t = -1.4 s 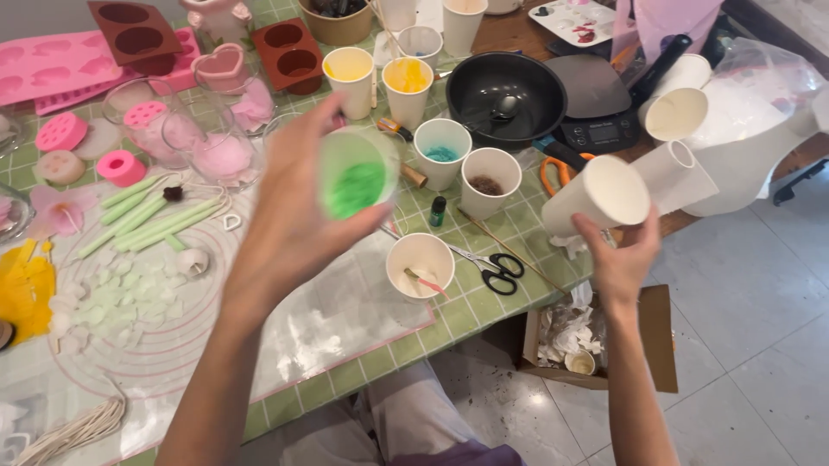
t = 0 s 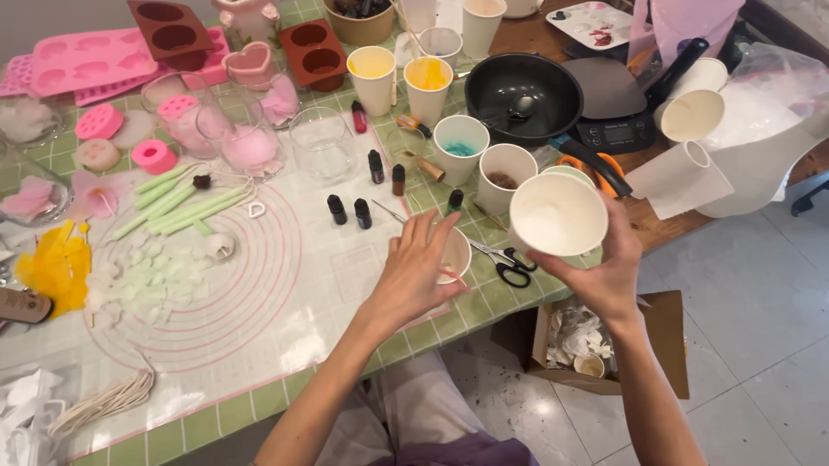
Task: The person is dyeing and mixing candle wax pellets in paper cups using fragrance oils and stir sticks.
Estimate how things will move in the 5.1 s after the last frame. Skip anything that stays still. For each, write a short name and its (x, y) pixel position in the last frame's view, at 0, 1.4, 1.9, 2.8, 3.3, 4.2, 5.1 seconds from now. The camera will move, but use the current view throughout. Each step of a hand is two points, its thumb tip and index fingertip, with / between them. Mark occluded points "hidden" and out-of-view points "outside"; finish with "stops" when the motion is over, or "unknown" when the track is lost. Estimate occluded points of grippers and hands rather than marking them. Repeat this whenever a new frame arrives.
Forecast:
paper cup of white wax pellets: (557, 217) (422, 222) (418, 222) (423, 219) (423, 221) (500, 211) (477, 217)
white paper mixing cup: (447, 256) (394, 269) (397, 268) (400, 265) stops
pink stir stick: (449, 273) hidden hidden hidden hidden (382, 269) (371, 279)
left hand: (465, 298)/(453, 214) (377, 283)/(374, 265) (379, 285)/(379, 264) (381, 285)/(380, 265) (379, 284)/(379, 265) (387, 259)/(378, 252) (363, 277)/(340, 237)
right hand: (532, 253)/(584, 186) (456, 240)/(401, 207) (451, 240)/(394, 218) (454, 236)/(399, 219) (455, 241)/(400, 222) (485, 244)/(509, 189) (469, 254)/(499, 194)

